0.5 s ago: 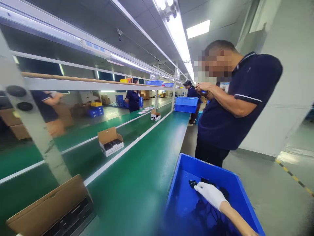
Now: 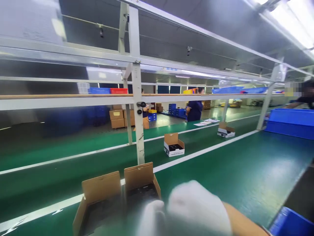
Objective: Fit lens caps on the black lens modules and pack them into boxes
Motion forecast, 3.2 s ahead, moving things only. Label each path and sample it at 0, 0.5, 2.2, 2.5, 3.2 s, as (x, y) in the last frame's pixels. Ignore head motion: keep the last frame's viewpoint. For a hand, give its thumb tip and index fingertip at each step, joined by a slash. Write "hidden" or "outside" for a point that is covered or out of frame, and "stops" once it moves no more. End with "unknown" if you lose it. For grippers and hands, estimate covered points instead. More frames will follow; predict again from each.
black lens module with cable: (207, 172) (143, 112) (152, 184) (147, 175) (143, 193)
right hand: (169, 193)/(172, 199) (138, 112)/(140, 108) (156, 191)/(148, 177) (150, 178)/(146, 175) (143, 197)/(133, 176)

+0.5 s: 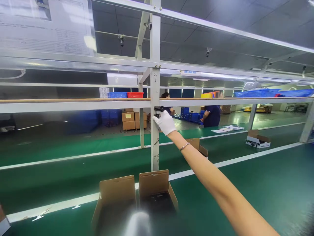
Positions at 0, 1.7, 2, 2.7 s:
black lens module with cable: (159, 116) (171, 196) (162, 183) (160, 204)
right hand: (154, 116)/(156, 112) (176, 204)/(167, 187) (166, 187)/(161, 184) (161, 209)/(149, 183)

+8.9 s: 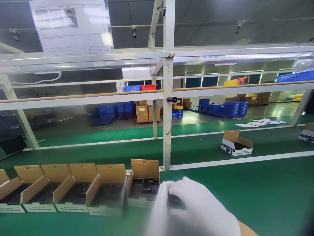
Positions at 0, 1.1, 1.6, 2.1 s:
black lens module with cable: (173, 199) (191, 173) (169, 181) (164, 187)
right hand: (173, 211)/(168, 202) (192, 180)/(189, 168) (175, 182)/(171, 180) (166, 201)/(156, 177)

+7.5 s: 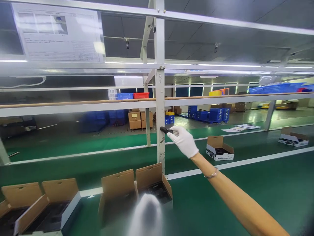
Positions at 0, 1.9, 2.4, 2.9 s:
black lens module with cable: (170, 132) (198, 185) (177, 192) (176, 195)
right hand: (169, 135)/(171, 132) (201, 192)/(193, 179) (184, 189)/(178, 185) (179, 198)/(169, 183)

